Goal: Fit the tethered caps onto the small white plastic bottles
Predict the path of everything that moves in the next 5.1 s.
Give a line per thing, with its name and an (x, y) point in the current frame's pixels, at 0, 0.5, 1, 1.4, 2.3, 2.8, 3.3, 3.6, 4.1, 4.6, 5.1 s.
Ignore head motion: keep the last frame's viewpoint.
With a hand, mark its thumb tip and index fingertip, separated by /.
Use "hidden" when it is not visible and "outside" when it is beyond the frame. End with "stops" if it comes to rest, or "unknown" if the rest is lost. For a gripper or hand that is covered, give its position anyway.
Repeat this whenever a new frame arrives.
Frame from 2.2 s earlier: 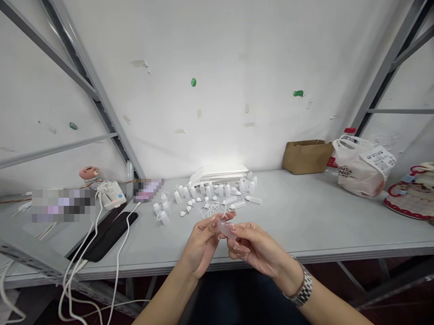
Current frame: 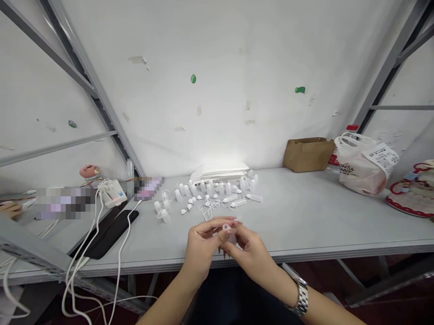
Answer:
small translucent plastic bottle: (229, 235) (227, 228) (223, 225) (226, 225) (225, 220) (225, 226) (241, 195) (240, 199) (233, 208) (225, 215) (225, 219)
white tethered cap: (183, 211) (183, 211) (183, 211) (183, 211) (183, 211) (183, 211) (191, 206) (194, 204) (199, 200) (210, 209) (213, 214)
left hand: (232, 227)/(233, 224) (223, 217)/(228, 218) (215, 211)/(219, 211) (218, 212)/(223, 216) (213, 210)/(219, 208) (216, 212)/(223, 212) (187, 208)/(188, 201) (182, 214)/(190, 213) (200, 202)/(202, 195) (208, 205)/(208, 203) (211, 210)/(212, 209)
right hand: (220, 237)/(219, 237) (225, 233)/(225, 243) (225, 236)/(220, 218) (229, 233)/(221, 224) (227, 226)/(220, 223) (229, 236)/(222, 220) (248, 197)/(244, 208) (247, 198)/(241, 206) (240, 204)/(238, 223) (232, 213)/(224, 224) (230, 216)/(225, 229)

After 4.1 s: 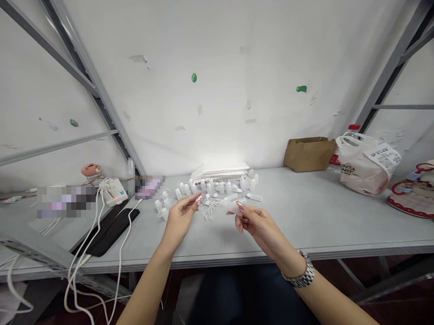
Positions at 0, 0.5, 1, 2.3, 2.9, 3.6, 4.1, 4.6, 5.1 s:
small translucent plastic bottle: (233, 208) (224, 214) (224, 218) (227, 218) (225, 214) (223, 219) (232, 210) (230, 214) (230, 214)
white tethered cap: (199, 200) (209, 208) (213, 213) (216, 212) (214, 211) (213, 215) (221, 205) (218, 209) (217, 209)
left hand: (200, 201)/(202, 194) (208, 204)/(208, 202) (211, 209)/(212, 208) (214, 210)/(214, 208) (213, 209)/(212, 208) (211, 208)/(213, 208) (210, 207)/(209, 200) (208, 206)/(206, 204) (209, 207)/(208, 204)
right hand: (239, 204)/(237, 222) (231, 213)/(223, 223) (229, 216)/(224, 228) (233, 207)/(228, 236) (227, 215)/(225, 217) (227, 213)/(222, 228) (234, 210)/(229, 211) (232, 219)/(227, 214) (232, 219)/(227, 214)

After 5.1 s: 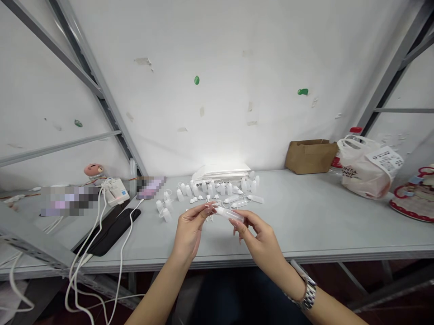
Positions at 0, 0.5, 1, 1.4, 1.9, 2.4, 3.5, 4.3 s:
small translucent plastic bottle: (232, 215) (231, 215) (230, 215) (231, 215) (230, 216) (230, 217) (231, 215) (266, 189)
left hand: (211, 207)/(210, 205) (211, 209)/(210, 206) (210, 209)/(209, 206) (211, 209)/(210, 206) (206, 206)/(210, 206) (209, 208)/(212, 208) (212, 211)/(215, 215) (203, 207)/(203, 209)
right hand: (234, 220)/(229, 214) (234, 220)/(228, 215) (234, 219)/(228, 215) (233, 220)/(228, 215) (232, 222)/(226, 215) (233, 223)/(227, 217) (234, 218)/(230, 216) (263, 194)/(268, 196)

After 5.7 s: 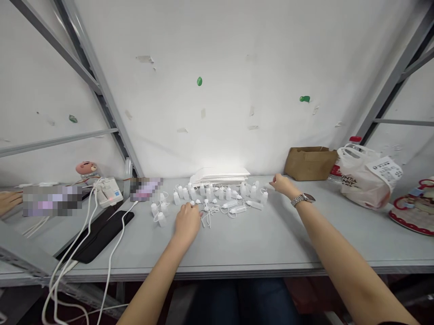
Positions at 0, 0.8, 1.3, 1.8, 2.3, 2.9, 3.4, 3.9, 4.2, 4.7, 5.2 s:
small translucent plastic bottle: (269, 186) (261, 207) (245, 211) (243, 214) (238, 217) (237, 218) (222, 226) (228, 224) (230, 223) (230, 229) (229, 232)
small translucent dropper tip: hidden hidden hidden hidden hidden (197, 215) (213, 217) (215, 216) (218, 213) (218, 219) (219, 219)
left hand: (199, 212)/(199, 211) (194, 211)/(195, 210) (196, 218)/(198, 220) (192, 220)/(194, 211) (195, 219)/(197, 217) (194, 218)/(198, 214) (213, 215)/(214, 213) (214, 215)/(217, 212) (214, 213)/(219, 211) (218, 215)/(221, 215) (218, 216)/(222, 216)
right hand: (269, 183)/(271, 182) (260, 205)/(256, 202) (249, 211)/(246, 208) (246, 214)/(243, 211) (244, 217)/(239, 214) (244, 218)/(239, 215) (226, 227)/(222, 226) (228, 224)/(225, 222) (229, 226)/(227, 219) (231, 232)/(227, 224) (228, 236)/(225, 224)

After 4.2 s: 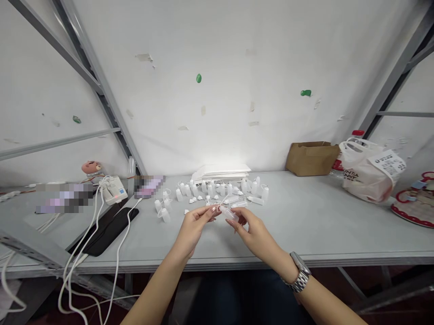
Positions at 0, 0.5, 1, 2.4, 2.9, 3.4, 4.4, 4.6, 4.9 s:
small translucent plastic bottle: (229, 214) (228, 219) (227, 221) (227, 221) (227, 225) (224, 223) (226, 222) (225, 225) (226, 226)
small translucent dropper tip: (219, 208) (220, 213) (220, 213) (219, 212) (218, 214) (217, 216) (217, 212) (219, 217) (219, 217)
left hand: (216, 208)/(220, 205) (219, 209)/(223, 209) (219, 210)/(223, 211) (219, 208)/(228, 207) (221, 212)/(228, 212) (216, 211)/(224, 212) (216, 209)/(230, 212) (220, 212)/(229, 213) (222, 214)/(231, 217)
right hand: (230, 220)/(228, 214) (232, 225)/(228, 218) (230, 229)/(226, 218) (228, 223)/(225, 223) (228, 232)/(225, 223) (229, 222)/(223, 225) (231, 221)/(231, 237) (230, 223)/(233, 240) (229, 225)/(226, 240)

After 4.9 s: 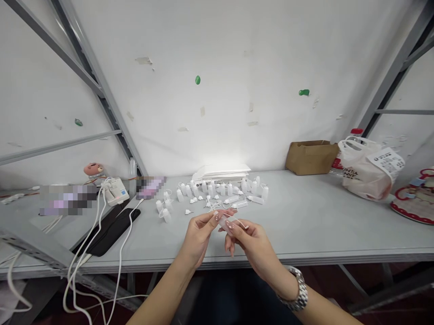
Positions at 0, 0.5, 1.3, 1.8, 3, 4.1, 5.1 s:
small translucent plastic bottle: (226, 225) (226, 225) (225, 221) (229, 223) (227, 223) (229, 223) (244, 199)
small translucent dropper tip: (219, 216) (218, 216) (217, 211) (222, 216) (222, 217) (222, 216) (239, 190)
left hand: (222, 213)/(230, 216) (219, 210)/(227, 210) (215, 206)/(229, 208) (220, 212)/(231, 213) (221, 211)/(226, 212) (221, 213)/(226, 215) (194, 203)/(196, 200)
right hand: (229, 224)/(226, 238) (228, 233)/(224, 222) (231, 219)/(226, 234) (229, 231)/(226, 228) (227, 222)/(224, 231) (227, 225)/(225, 233) (250, 198)/(247, 203)

